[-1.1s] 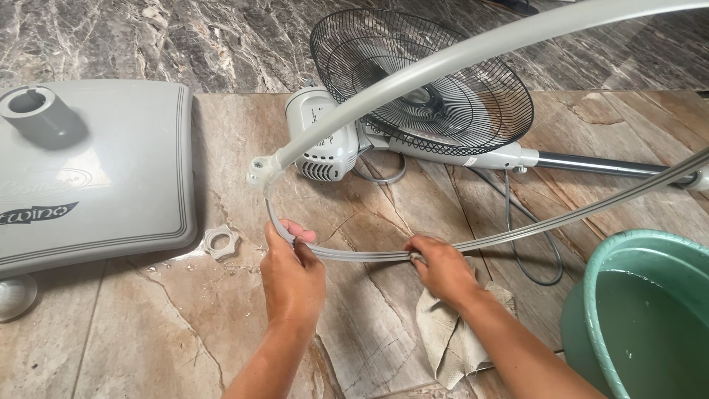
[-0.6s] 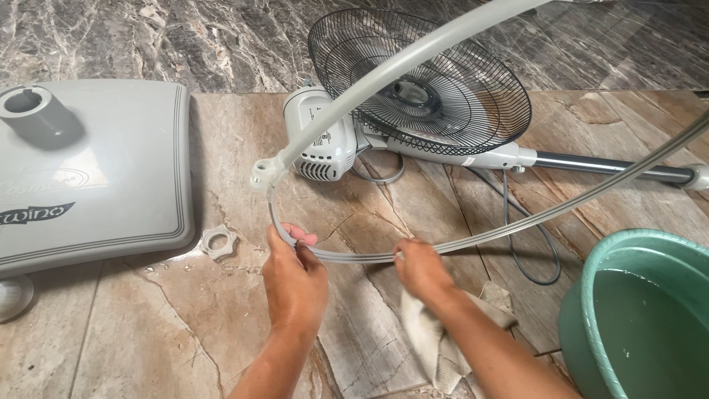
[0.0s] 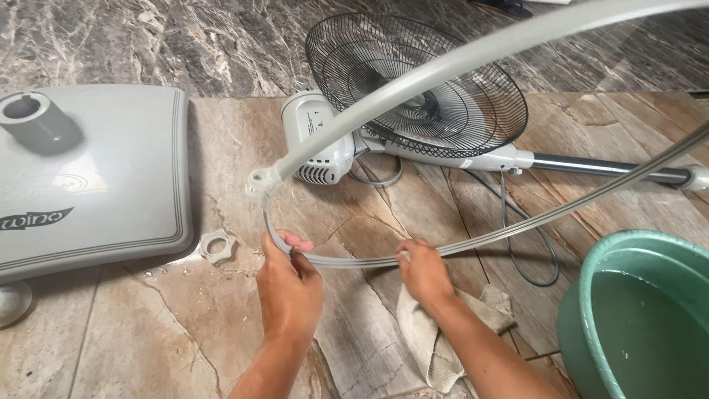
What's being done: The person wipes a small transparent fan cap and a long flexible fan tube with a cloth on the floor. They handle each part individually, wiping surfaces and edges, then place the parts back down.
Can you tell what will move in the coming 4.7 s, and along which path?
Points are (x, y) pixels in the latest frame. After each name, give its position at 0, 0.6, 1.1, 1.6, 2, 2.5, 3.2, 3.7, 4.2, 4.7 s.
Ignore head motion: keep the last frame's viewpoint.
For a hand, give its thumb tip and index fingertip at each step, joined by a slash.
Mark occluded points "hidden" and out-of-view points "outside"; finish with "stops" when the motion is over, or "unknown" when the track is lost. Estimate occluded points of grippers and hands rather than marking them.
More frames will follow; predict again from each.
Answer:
grey flexible plastic fan guard ring: (360, 263) (377, 275) (381, 273) (392, 266) (384, 261) (358, 256) (378, 260) (390, 286) (388, 92) (487, 90)
beige cleaning cloth: (443, 336) (454, 328) (448, 335) (471, 338) (462, 334) (461, 309) (465, 325) (456, 312) hidden hidden
left hand: (297, 255)/(291, 240) (344, 268)/(332, 251) (321, 258)/(321, 246) (304, 246)/(303, 234) (301, 244)/(300, 231) (297, 245)/(294, 233) (260, 231)/(257, 215) (265, 209)/(260, 190) (378, 187)/(360, 175) (486, 168)/(457, 170)
right hand: (400, 258)/(400, 252) (411, 263)/(412, 258) (420, 270)/(417, 265) (483, 262)/(490, 268) (443, 261)/(446, 250) (416, 274)/(387, 249) (489, 279)/(479, 266) (478, 300)/(475, 278) (409, 266)/(406, 254) (425, 266)/(416, 259)

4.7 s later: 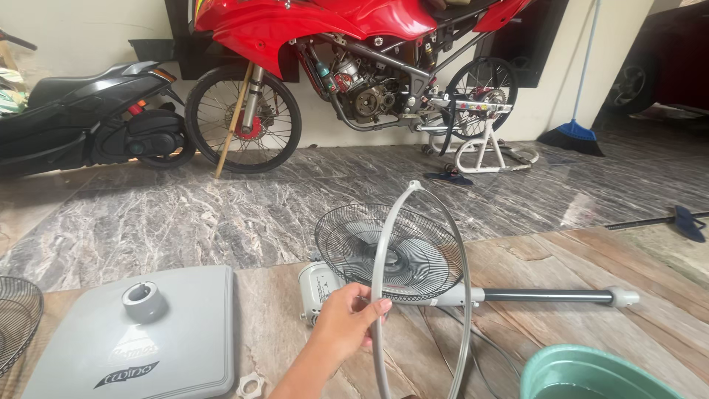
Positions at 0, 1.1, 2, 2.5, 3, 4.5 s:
grey flexible plastic fan guard ring: (380, 266) (469, 247) (382, 280) (376, 281) (387, 287) (387, 287)
left hand: (387, 303)/(380, 304) (388, 300)/(397, 287) (319, 330)/(327, 295) (303, 354)/(310, 317) (332, 372)/(342, 337) outside/(526, 381)
right hand: (406, 378)/(401, 373) (466, 347)/(463, 325) (405, 297)/(395, 284) (392, 285)/(385, 270) (439, 359)/(436, 352) (620, 364)/(598, 348)

